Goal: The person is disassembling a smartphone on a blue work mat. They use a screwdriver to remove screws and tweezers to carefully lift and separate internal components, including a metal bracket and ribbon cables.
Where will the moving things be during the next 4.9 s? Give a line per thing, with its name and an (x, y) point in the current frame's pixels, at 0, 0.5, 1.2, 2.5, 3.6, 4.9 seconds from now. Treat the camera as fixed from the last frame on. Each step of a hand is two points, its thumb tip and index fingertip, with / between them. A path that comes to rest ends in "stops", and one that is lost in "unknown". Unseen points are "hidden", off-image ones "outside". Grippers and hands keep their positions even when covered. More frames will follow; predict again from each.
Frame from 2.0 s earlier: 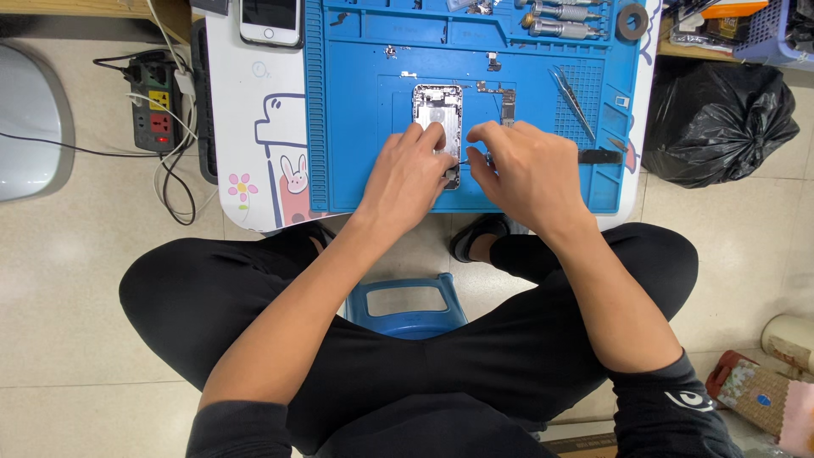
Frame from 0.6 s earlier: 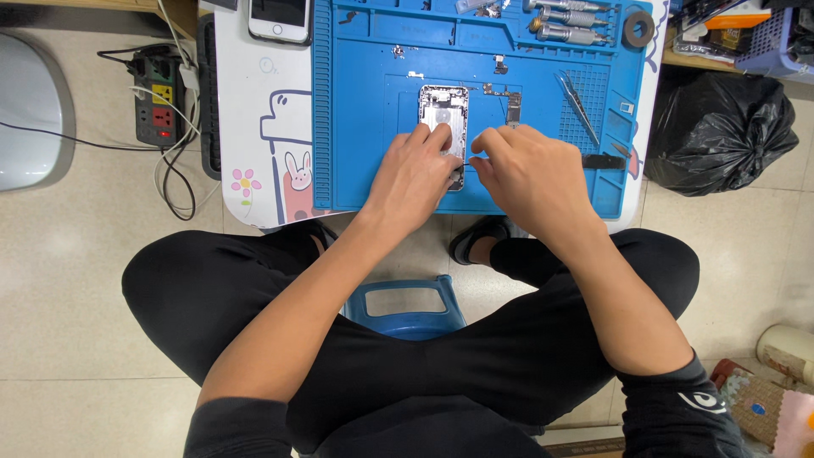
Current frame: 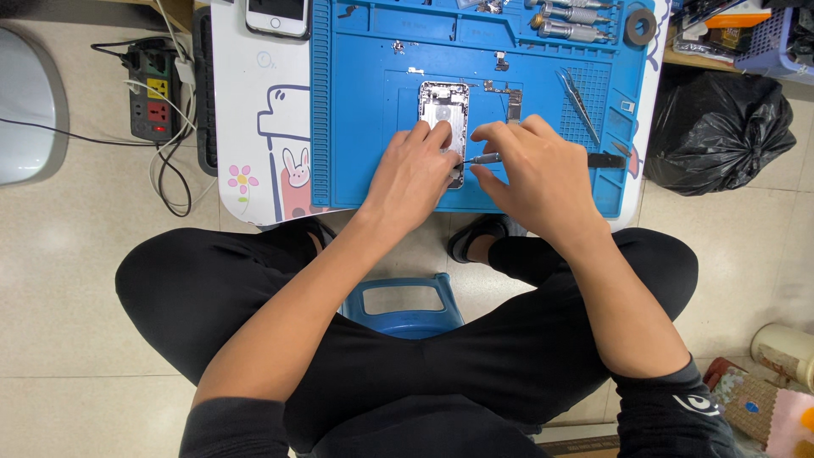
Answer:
light blue metal precision screwdriver: (491, 158) (493, 159) (491, 158) (610, 185) (573, 173) (574, 174)
left hand: (444, 180)/(451, 164) (445, 179)/(450, 163) (443, 180)/(451, 164) (500, 202)/(506, 190) (513, 210)/(522, 173) (515, 213)/(523, 165)
right hand: (480, 170)/(478, 145) (480, 162)/(480, 142) (485, 163)/(479, 148) (595, 168)/(600, 171) (562, 162)/(564, 163) (564, 163)/(564, 164)

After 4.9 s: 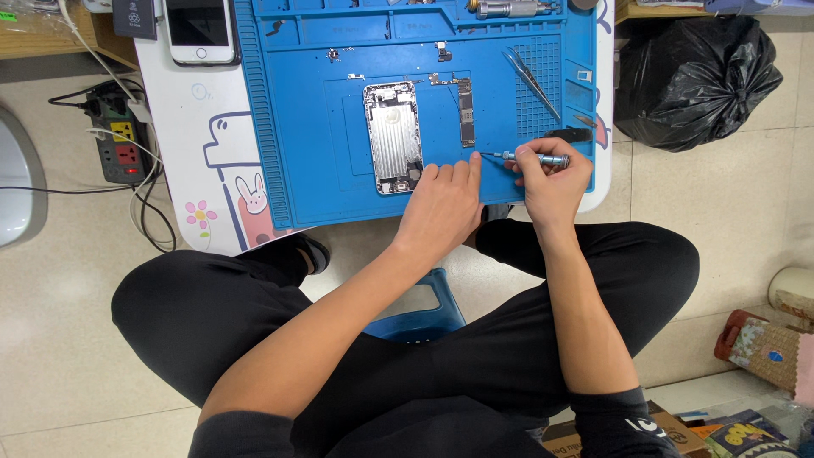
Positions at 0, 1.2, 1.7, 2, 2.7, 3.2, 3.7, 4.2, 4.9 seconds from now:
light blue metal precision screwdriver: (530, 158) (538, 157) (540, 158) (544, 158) (501, 157) (442, 162) (437, 171) stops
left hand: (479, 205)/(478, 156) (478, 205)/(475, 157) (489, 206)/(476, 155) (480, 214)/(475, 159) (397, 196)/(383, 163) (394, 192)/(387, 176) stops
right hand: (518, 148)/(519, 149) (527, 146)/(529, 147) (529, 147)/(530, 148) (533, 146)/(536, 147) (503, 139)/(496, 150) (424, 153)/(433, 161) (419, 166)/(424, 169) (419, 162)/(425, 168) (413, 166)/(418, 170)

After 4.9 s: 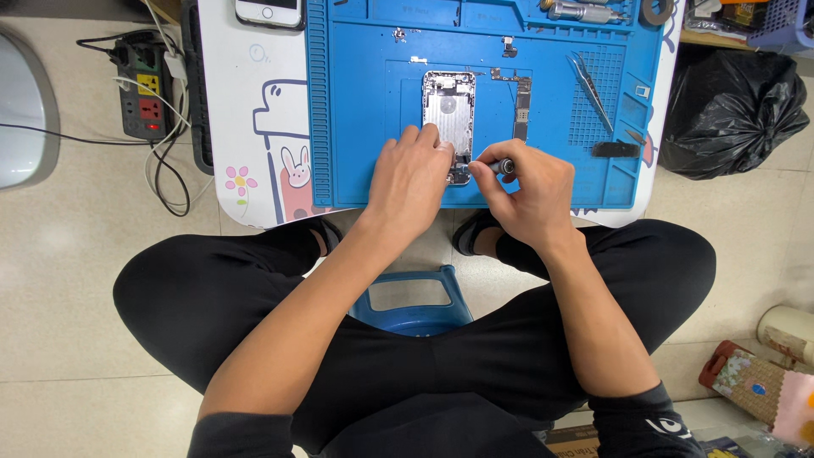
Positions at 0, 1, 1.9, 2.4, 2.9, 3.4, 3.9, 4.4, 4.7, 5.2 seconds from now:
light blue metal precision screwdriver: (496, 167) (481, 157) (461, 158) (470, 166) (477, 166) (472, 168) (478, 167) stops
right hand: (475, 159)/(479, 164) (462, 149)/(497, 161) (460, 160)/(460, 151) (465, 171)/(464, 155) (470, 165)/(470, 156) (463, 172)/(463, 159) (467, 167)/(468, 153) (471, 174)/(466, 154) stops

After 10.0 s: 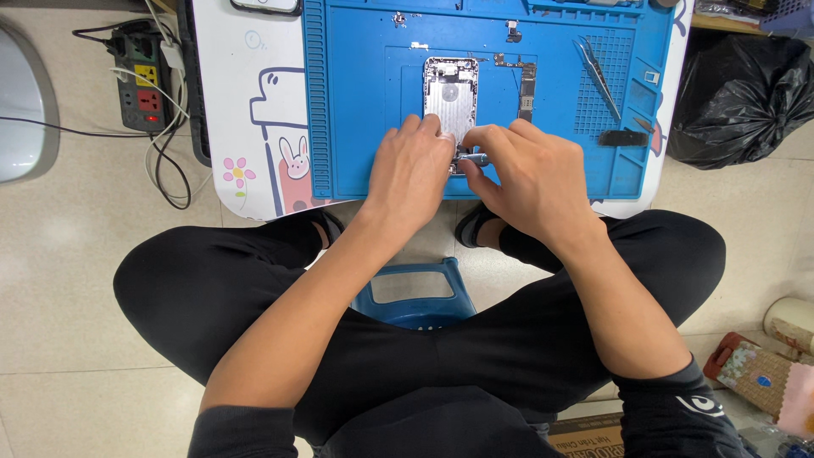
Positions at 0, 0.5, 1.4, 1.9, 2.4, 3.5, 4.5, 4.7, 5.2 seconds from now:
light blue metal precision screwdriver: (478, 159) (484, 155) (695, 37) (661, 41) (651, 51) stops
metal tweezers: (599, 76) (599, 76) (599, 76) (599, 76) (600, 76) (534, 135) (494, 147) stops
left hand: (439, 173)/(441, 151) (441, 171)/(443, 155) (443, 169)/(443, 153) (446, 167)/(440, 156) (430, 158)/(438, 160) (443, 171)/(444, 160) stops
right hand: (472, 156)/(469, 146) (475, 156)/(472, 144) (686, 34)/(687, 28) (657, 49)/(663, 35) (598, 79)/(603, 74) (517, 144)/(510, 137) (474, 152)/(470, 151) stops

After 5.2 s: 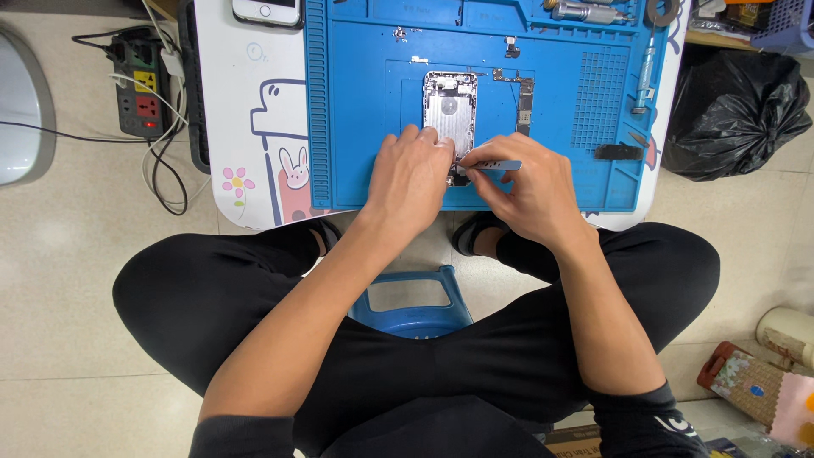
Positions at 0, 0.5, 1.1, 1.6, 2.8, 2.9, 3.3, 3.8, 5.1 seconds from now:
metal tweezers: (491, 165) (490, 163) (492, 163) (491, 163) (491, 160) (491, 161) (490, 154) (486, 145) (479, 141)

